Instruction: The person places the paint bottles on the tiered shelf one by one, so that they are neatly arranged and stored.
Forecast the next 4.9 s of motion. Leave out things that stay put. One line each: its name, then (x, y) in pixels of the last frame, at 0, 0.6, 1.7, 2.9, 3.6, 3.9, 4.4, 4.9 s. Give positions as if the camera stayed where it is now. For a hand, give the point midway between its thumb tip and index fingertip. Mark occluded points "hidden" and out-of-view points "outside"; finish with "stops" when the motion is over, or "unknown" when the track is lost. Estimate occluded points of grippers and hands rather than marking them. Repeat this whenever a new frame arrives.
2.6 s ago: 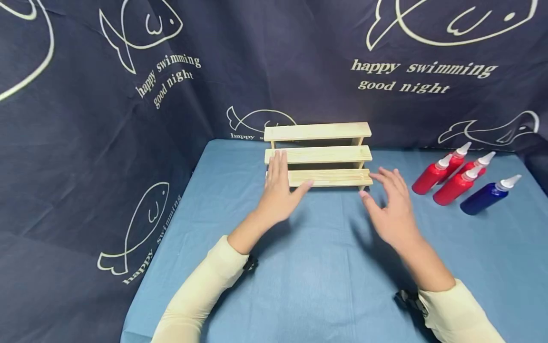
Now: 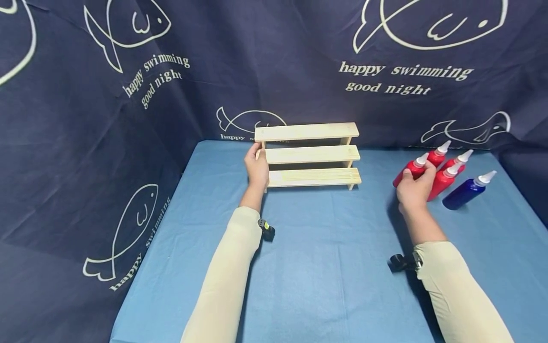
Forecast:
red paint bottle with white nozzle: (410, 171) (396, 171) (382, 161) (369, 158) (359, 157) (355, 157) (349, 158) (341, 157)
right hand: (422, 165) (412, 161) (397, 151) (384, 149) (375, 149) (371, 149) (363, 151) (356, 150)

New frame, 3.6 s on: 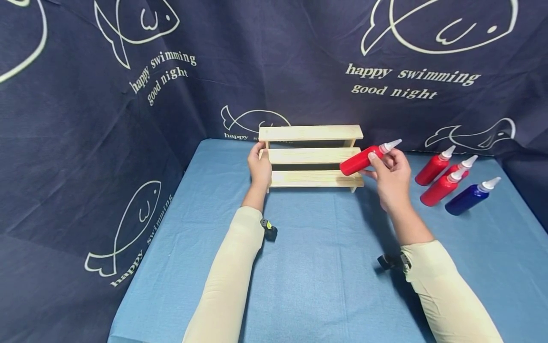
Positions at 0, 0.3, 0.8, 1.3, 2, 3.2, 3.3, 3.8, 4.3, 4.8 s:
red paint bottle with white nozzle: (365, 159) (361, 159) (354, 159) (347, 159) (337, 158) (322, 157) (321, 157) (314, 156) (309, 157) (303, 156)
right hand: (380, 151) (376, 152) (368, 154) (361, 152) (350, 151) (334, 151) (332, 151) (325, 150) (319, 150) (313, 150)

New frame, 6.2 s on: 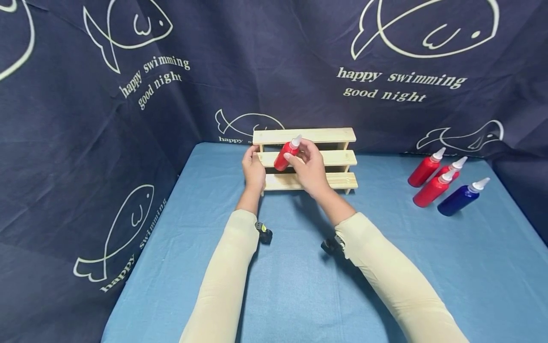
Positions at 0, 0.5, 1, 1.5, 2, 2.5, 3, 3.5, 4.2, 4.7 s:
red paint bottle with white nozzle: (287, 154) (281, 153) (277, 150) (275, 148) (272, 146) stops
right hand: (295, 147) (287, 145) (283, 142) (280, 141) (276, 140) (275, 140) (276, 141) (277, 141) (283, 146) (284, 153)

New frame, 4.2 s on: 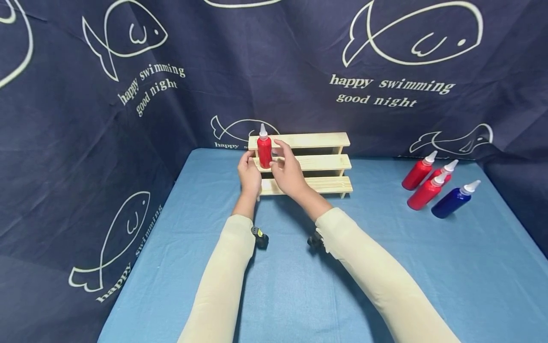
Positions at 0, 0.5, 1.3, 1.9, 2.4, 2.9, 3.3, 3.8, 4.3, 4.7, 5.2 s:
right hand: (278, 151) (279, 158) (295, 161) (306, 163) (306, 164) (316, 166) (321, 174) (328, 180) (340, 181) (351, 182) (369, 179)

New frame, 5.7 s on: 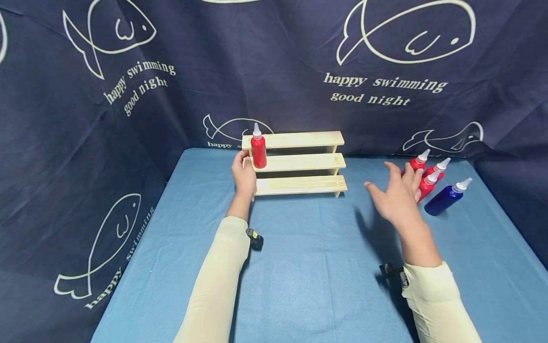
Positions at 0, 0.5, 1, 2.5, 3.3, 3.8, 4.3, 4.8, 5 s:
red paint bottle with white nozzle: (426, 187) (426, 187) (426, 187) (418, 190) (401, 183) (396, 183) (388, 186) (373, 192) (369, 191)
right hand: (385, 172) (412, 165) (440, 160) (431, 180) (408, 175) (404, 172) (395, 170) (380, 174) (378, 172)

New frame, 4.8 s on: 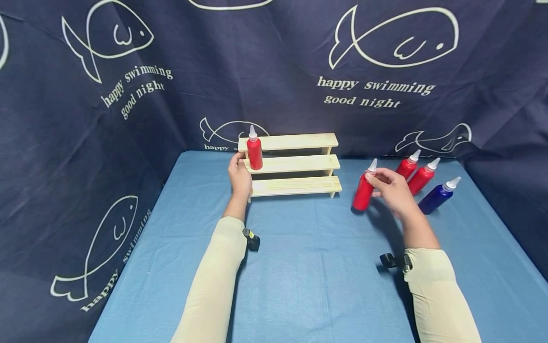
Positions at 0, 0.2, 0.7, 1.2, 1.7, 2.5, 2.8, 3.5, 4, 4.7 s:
red paint bottle with white nozzle: (365, 190) (361, 189) (356, 184) (351, 184) (350, 178) (343, 174) (341, 173) (337, 168) (330, 166) (324, 163)
right hand: (372, 174) (370, 172) (365, 168) (361, 168) (360, 165) (356, 163) (355, 162) (353, 159) (345, 158) (338, 155)

